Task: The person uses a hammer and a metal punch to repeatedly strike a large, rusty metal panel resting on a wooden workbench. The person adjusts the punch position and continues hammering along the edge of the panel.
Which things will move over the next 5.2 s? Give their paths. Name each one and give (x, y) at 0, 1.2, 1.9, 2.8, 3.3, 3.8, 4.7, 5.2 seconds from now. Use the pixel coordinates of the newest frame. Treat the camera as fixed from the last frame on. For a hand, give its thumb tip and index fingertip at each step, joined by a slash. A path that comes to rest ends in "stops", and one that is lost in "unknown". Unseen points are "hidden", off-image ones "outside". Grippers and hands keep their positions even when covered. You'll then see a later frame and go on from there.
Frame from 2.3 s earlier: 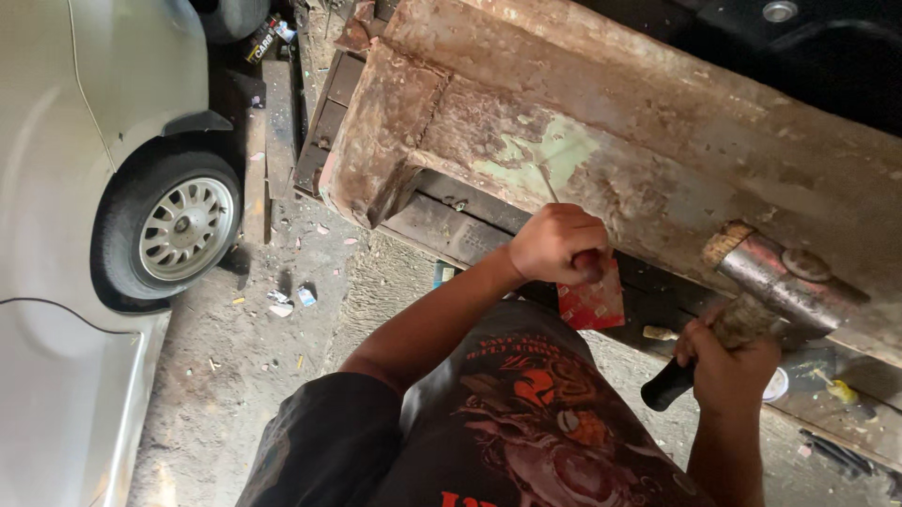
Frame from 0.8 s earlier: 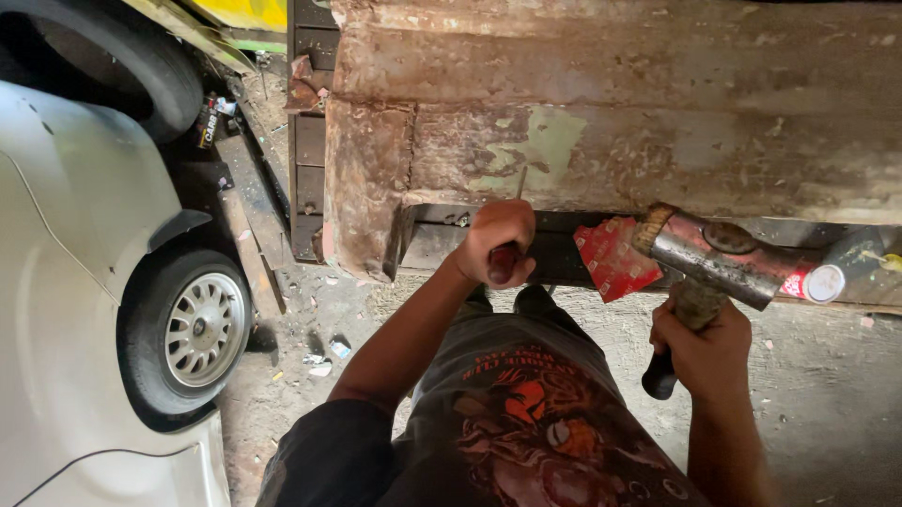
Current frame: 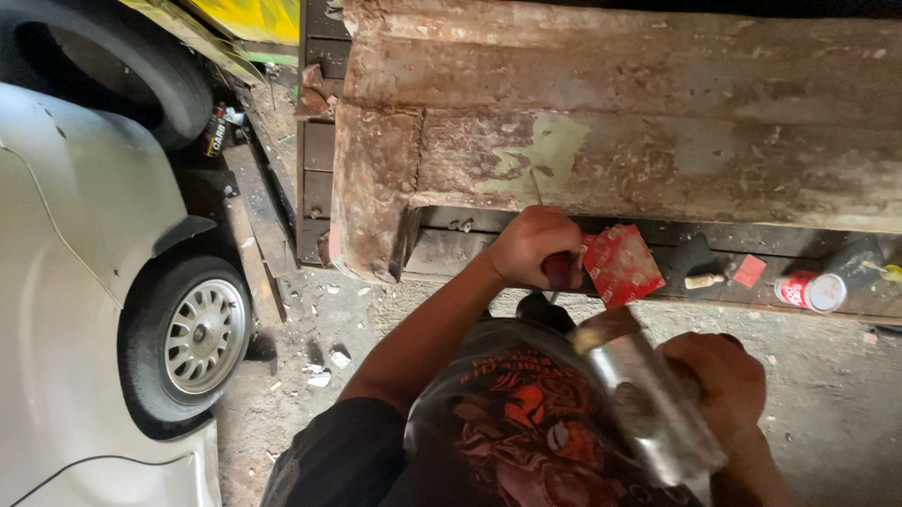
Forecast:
metal punch with dark red handle: (550, 239) (555, 240) (556, 242) (557, 236) (536, 216) (494, 204) (604, 232) (556, 273)
left hand: (579, 269)/(566, 253) (581, 274)/(578, 256) (577, 277)/(588, 255) (579, 259)/(564, 251) (552, 236)/(537, 229) (532, 202)/(509, 205) (573, 237)/(611, 232) (582, 266)/(563, 260)
right hand: (625, 371)/(646, 346) (635, 347)/(645, 336) (632, 333)/(634, 307) (694, 304)/(701, 305) (672, 293)/(677, 299) (690, 300)/(701, 296) (793, 352)/(805, 349) (798, 341)/(809, 338)

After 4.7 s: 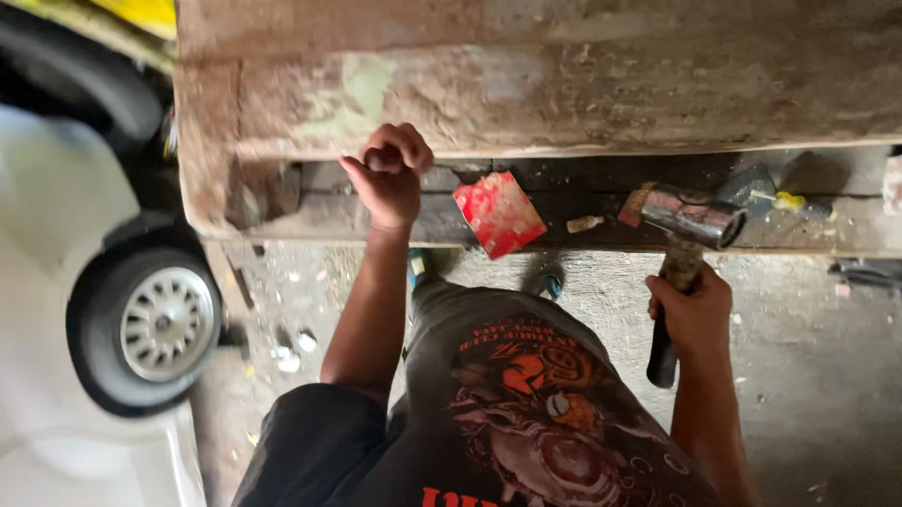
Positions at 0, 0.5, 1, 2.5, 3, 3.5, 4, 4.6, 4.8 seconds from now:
metal punch with dark red handle: (386, 158) (378, 211) (402, 181) (541, 208) (545, 207) (544, 211) (532, 204) (532, 198) (537, 204)
left hand: (339, 161)/(407, 161) (403, 202)/(387, 199) (414, 175)/(414, 174) (585, 236)/(579, 222) (598, 238)/(569, 230) (585, 232)/(563, 232) (574, 225)/(556, 225) (569, 221)/(557, 215) (576, 232)/(559, 228)
right hand: (651, 280)/(662, 276) (656, 268)/(665, 264) (635, 273)/(646, 267) (681, 270)/(693, 266) (675, 269)/(688, 263) (660, 279)/(668, 281) (657, 287)/(666, 286) (627, 298)/(642, 285) (636, 305)/(660, 294)

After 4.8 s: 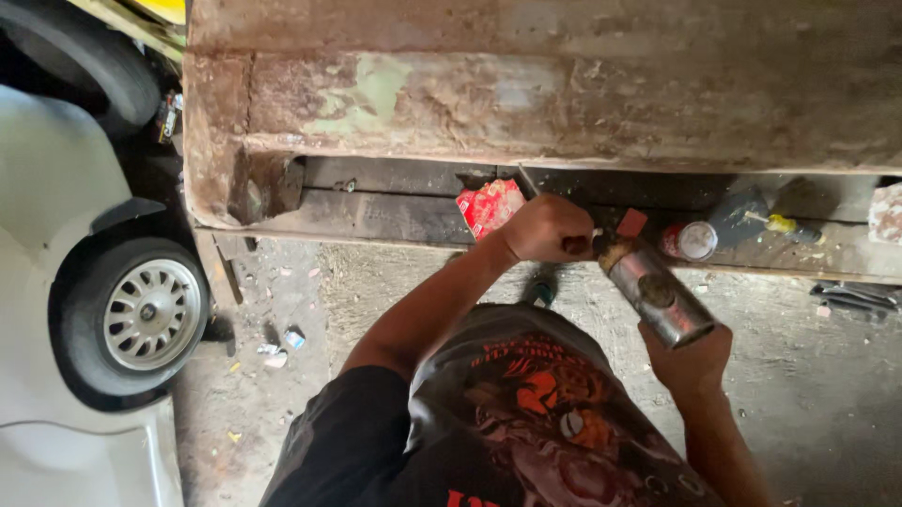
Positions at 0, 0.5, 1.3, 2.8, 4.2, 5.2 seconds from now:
metal punch with dark red handle: (551, 218) (550, 217) (552, 217) (551, 221) (692, 120) (682, 81)
large rusty metal panel: (564, 82) (564, 82) (564, 82) (564, 82) (564, 82) (700, 70)
left hand: (588, 248)/(572, 243) (587, 244)/(573, 240) (587, 250)/(573, 241) (581, 253)/(574, 243) (718, 122)/(693, 127) (710, 85)/(702, 85)
right hand: (643, 323)/(666, 313) (648, 312)/(668, 295) (644, 307)/(656, 297) (622, 318)/(630, 307) (759, 329)/(767, 332) (776, 136)/(786, 143)

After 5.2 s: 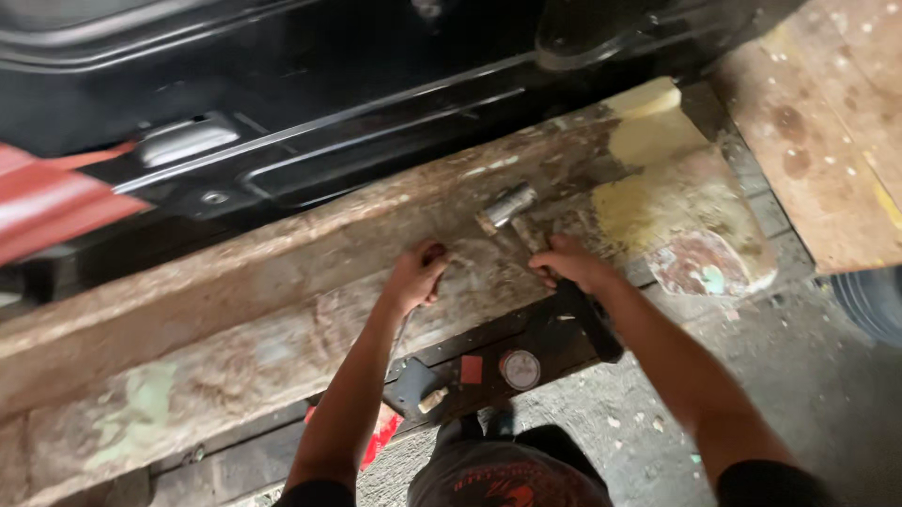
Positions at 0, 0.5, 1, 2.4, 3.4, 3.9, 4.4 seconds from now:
metal punch with dark red handle: (430, 259) (417, 270) (564, 232) (562, 214) (680, 254) (798, 263) (811, 282)
large rusty metal panel: (409, 275) (405, 267) (400, 266) (419, 261) (478, 254) stops
left hand: (449, 256)/(449, 253) (438, 268)/(435, 271) (587, 231)/(568, 236) (592, 218)/(562, 210) (675, 226)/(681, 248) (791, 245)/(789, 260) (813, 268)/(800, 281)
right hand: (529, 262)/(540, 263) (571, 284)/(561, 266) (722, 264)/(728, 260) (720, 260)/(725, 255) (842, 322)/(856, 318) (885, 341)/outside (872, 350)/(894, 345)

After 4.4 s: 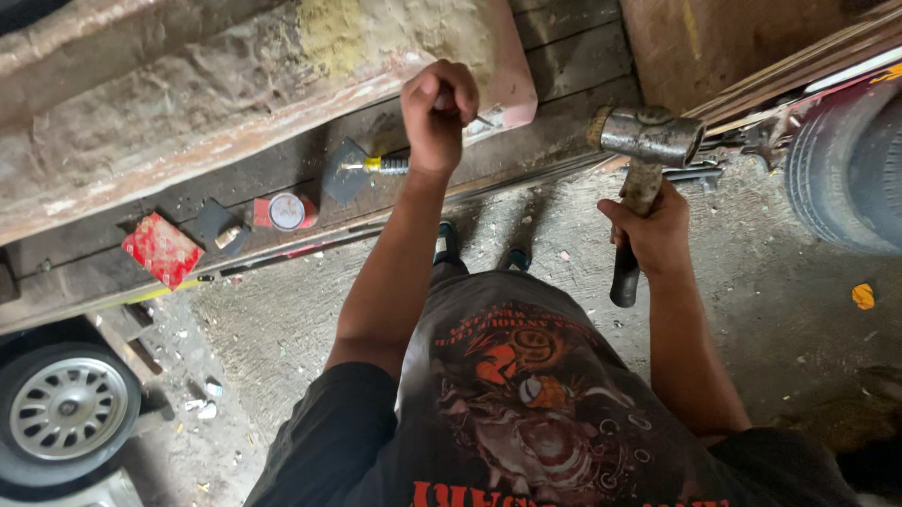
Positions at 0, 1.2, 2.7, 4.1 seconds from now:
metal punch with dark red handle: (452, 103) (535, 194) (518, 197) (556, 179)
left hand: (427, 80)/(460, 105) (560, 220)/(546, 217) (543, 224)/(530, 195) (583, 195)/(576, 199)
right hand: (604, 205)/(626, 199) (637, 237)/(657, 230) (620, 233)/(639, 227) (698, 193)/(718, 184)

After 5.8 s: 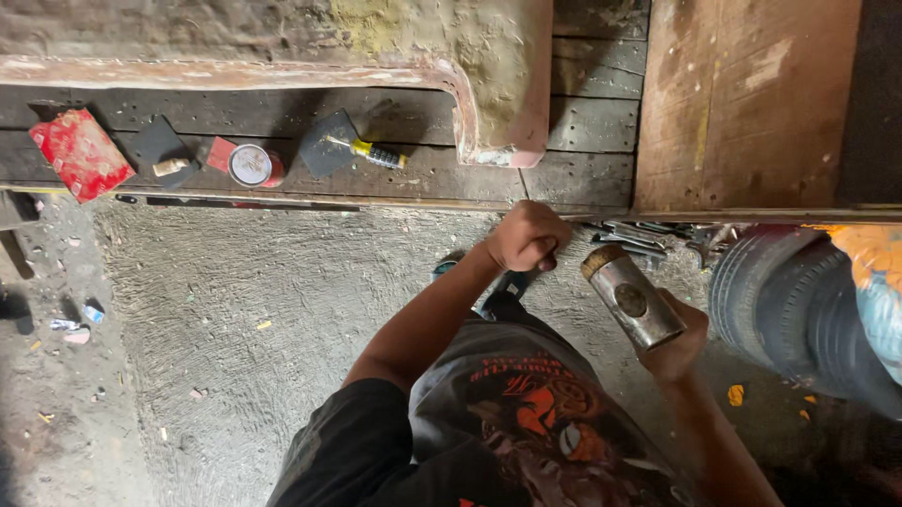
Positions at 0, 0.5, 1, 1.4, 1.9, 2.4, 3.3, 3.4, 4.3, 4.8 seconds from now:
metal punch with dark red handle: (536, 228) (536, 230) (527, 231) (533, 228) (536, 224) (531, 229) (528, 225) (528, 225) (525, 230) (508, 236)
left hand: (551, 243)/(552, 245) (550, 245)/(560, 243) (542, 244)/(544, 244) (549, 242)/(550, 245) (548, 240)/(549, 244) (549, 241)/(547, 248) (542, 236)/(553, 236) (544, 237)/(554, 238) (538, 244)/(546, 245) (518, 255)/(515, 251)
right hand: (627, 305)/(637, 291) (627, 308)/(636, 284) (621, 315)/(633, 294) (624, 316)/(631, 302) (622, 314)/(641, 290) (613, 317)/(631, 293) (616, 312)/(622, 297) (612, 315)/(621, 299) stops

